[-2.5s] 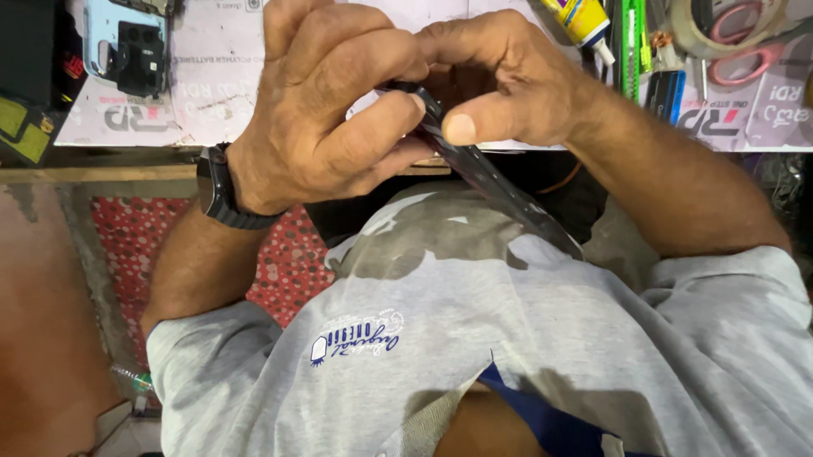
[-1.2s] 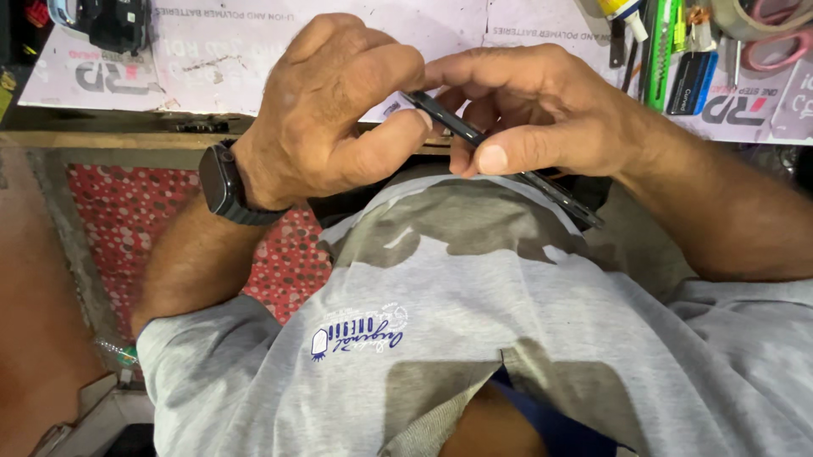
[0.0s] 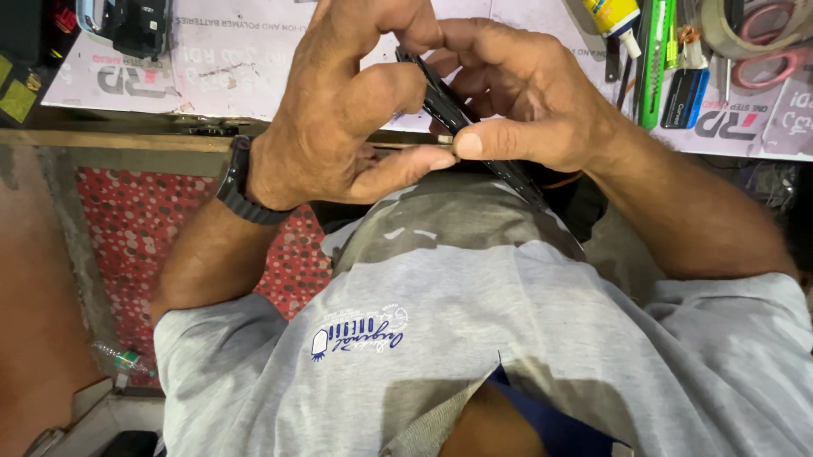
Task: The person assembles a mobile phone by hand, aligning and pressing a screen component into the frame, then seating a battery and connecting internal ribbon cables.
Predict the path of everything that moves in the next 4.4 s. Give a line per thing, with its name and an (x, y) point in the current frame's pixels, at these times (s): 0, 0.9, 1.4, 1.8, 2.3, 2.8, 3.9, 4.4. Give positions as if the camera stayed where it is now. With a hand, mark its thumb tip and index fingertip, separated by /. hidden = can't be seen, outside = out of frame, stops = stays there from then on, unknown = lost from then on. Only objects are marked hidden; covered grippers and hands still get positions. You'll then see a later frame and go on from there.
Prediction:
black phone frame with screen and ribbon cable: (464, 127) (446, 62) (438, 69) (438, 82) (443, 88) (448, 93) (453, 110) (453, 102)
left hand: (450, 160)/(405, 99) (442, 124)/outside (441, 131)/outside (443, 141)/(417, 5) (441, 146)/(426, 18) (442, 144)/(439, 15) (439, 166)/(452, 55) (443, 160)/(440, 79)
right hand: (465, 146)/(421, 40) (454, 140)/outside (451, 138)/(438, 2) (443, 137)/(434, 37) (443, 140)/(447, 50) (443, 150)/(444, 54) (444, 163)/(453, 79) (449, 160)/(455, 77)

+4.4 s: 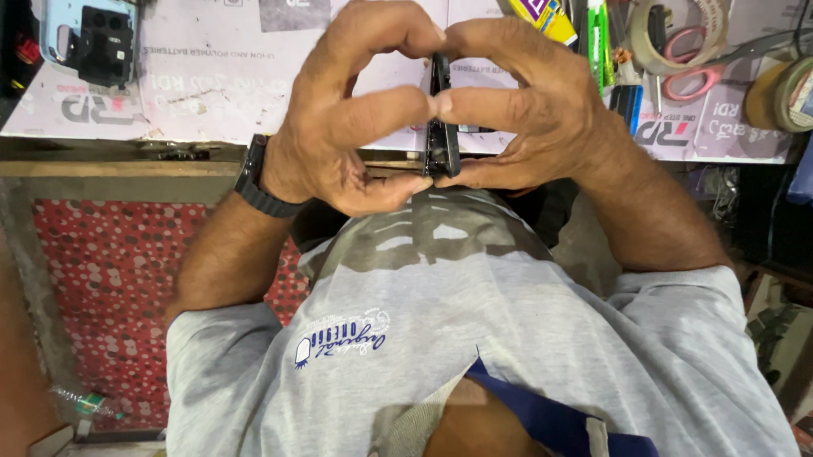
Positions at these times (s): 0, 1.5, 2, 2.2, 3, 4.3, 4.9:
black phone frame with screen and ribbon cable: (441, 122) (439, 107) (412, 109) (415, 107) (430, 109) (431, 85) (418, 82)
left hand: (432, 177)/(428, 102) (419, 162)/(409, 69) (438, 181)/(362, 53) (423, 166)/(373, 51) (426, 163)/(433, 79) (439, 160)/(405, 47) (430, 155)/(371, 23)
right hand: (436, 176)/(443, 99) (443, 172)/(477, 38) (431, 166)/(435, 14) (429, 167)/(436, 16) (437, 165)/(445, 20) (444, 148)/(470, 5) (421, 135)/(439, 22)

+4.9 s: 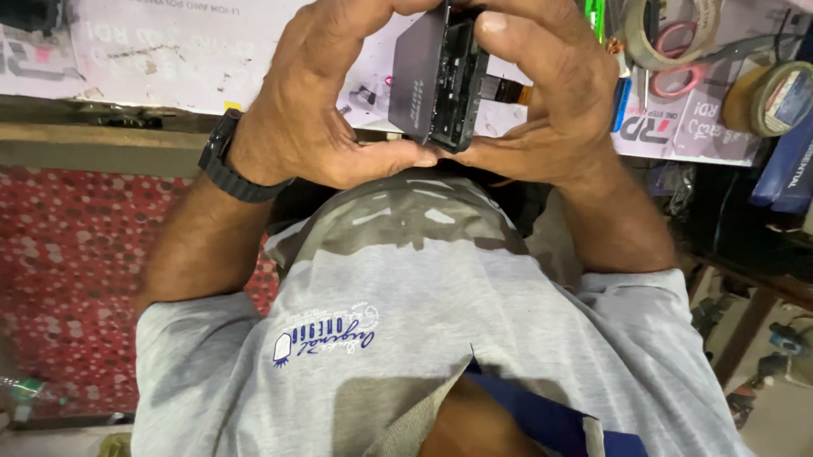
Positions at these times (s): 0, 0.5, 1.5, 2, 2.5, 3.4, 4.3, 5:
black phone frame with screen and ribbon cable: (438, 79) (428, 74) (418, 66) (420, 74) (414, 81) (414, 82) (419, 94) (425, 93)
left hand: (429, 154)/(404, 3) (419, 159)/(379, 0) (415, 150)/outside (419, 156)/outside (420, 172)/(421, 48) (411, 158)/(413, 64) (415, 164)/(413, 67) (416, 162)/(419, 65)
right hand: (425, 133)/(490, 22) (428, 137)/(470, 9) (427, 139)/outside (423, 144)/(489, 0) (424, 135)/(456, 4) (423, 132)/(451, 19) (415, 162)/(464, 41) (500, 159)/(482, 110)

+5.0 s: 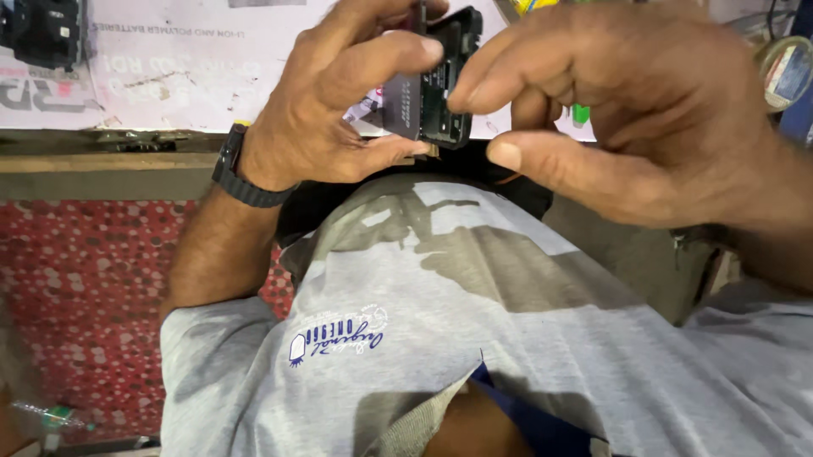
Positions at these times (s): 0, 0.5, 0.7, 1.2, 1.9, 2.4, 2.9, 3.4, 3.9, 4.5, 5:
black phone frame with screen and ribbon cable: (432, 79) (424, 27) (433, 18) (452, 27) (469, 35) (467, 30) (466, 30) (465, 16) (478, 30) (501, 9) outside
left hand: (427, 152)/(422, 49) (442, 92)/outside (456, 79)/(297, 33) (450, 85)/(332, 70) (451, 70)/(403, 47) (451, 66)/(406, 37) (459, 71)/(409, 28) (464, 63)/(414, 10) (453, 78)/(444, 2) (479, 83)/outside (464, 81)/outside
right hand: (509, 144)/(487, 92) (469, 239)/(471, 212) (457, 240)/(464, 210) (453, 219)/(450, 193) (473, 237)/(462, 196) (467, 223)/(465, 174) (444, 225)/(458, 158) (456, 219)/(484, 178) (502, 127)/outside (520, 100)/outside (526, 86)/outside

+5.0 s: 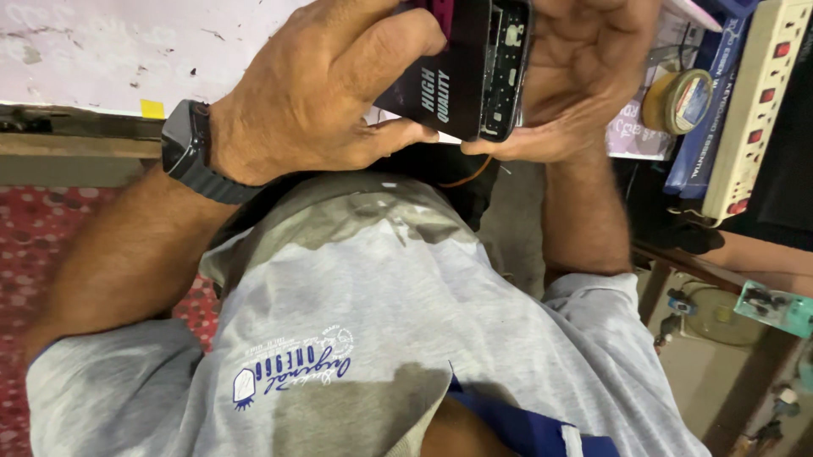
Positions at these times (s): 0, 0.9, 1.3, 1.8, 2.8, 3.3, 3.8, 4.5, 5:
black phone frame with screen and ribbon cable: (464, 70) (441, 68) (438, 54) (448, 33) (449, 30) (458, 45) (462, 44) (474, 56) (488, 50)
left hand: (419, 133)/(417, 49) (424, 147)/(395, 35) (425, 141)/(387, 35) (436, 136)/(391, 10) (434, 119)/outside (448, 143)/(444, 16) (451, 153)/(463, 17) (454, 169)/(478, 33) (445, 148)/(476, 24)
right hand: (466, 141)/outside (437, 144)/outside (442, 144)/outside (487, 116)/outside (460, 133)/outside (452, 142)/outside (467, 134)/outside (458, 144)/(603, 20) (452, 146)/(597, 36)

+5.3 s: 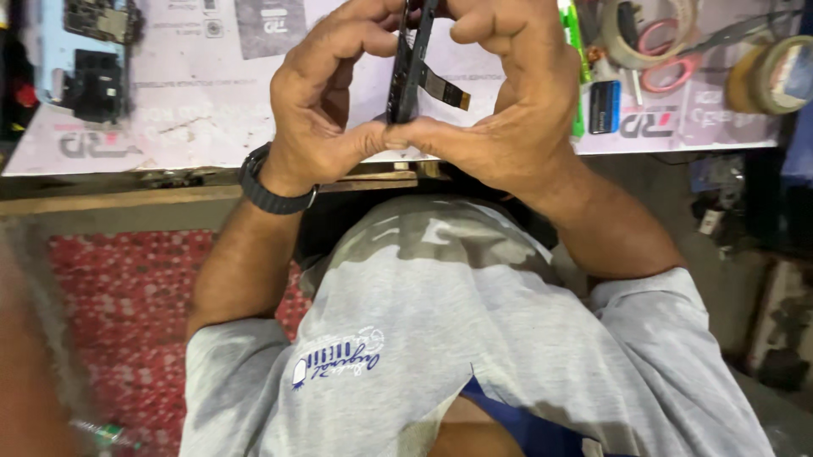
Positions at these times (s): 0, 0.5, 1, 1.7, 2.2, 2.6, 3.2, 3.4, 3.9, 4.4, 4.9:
black phone frame with screen and ribbon cable: (410, 61) (403, 64) (408, 70) (407, 74) (392, 65) (384, 63) (391, 61) (399, 62) (424, 77) (425, 76) (400, 64)
left hand: (406, 145)/(392, 42) (394, 144)/(375, 43) (359, 132)/(370, 40) (365, 133)/(367, 43) (328, 101)/(357, 24) (315, 100)/(346, 12) (331, 105)/outside (366, 126)/outside (417, 127)/(399, 45) (418, 134)/(399, 32) (376, 118)/outside
right hand: (390, 135)/(471, 32) (384, 126)/(438, 28) (380, 121)/(433, 33) (386, 129)/(434, 35) (376, 141)/(443, 14) (370, 137)/(433, 10) (371, 130)/(442, 5) (394, 136)/(453, 2) (421, 154)/(442, 3) (414, 153)/outside (391, 133)/outside

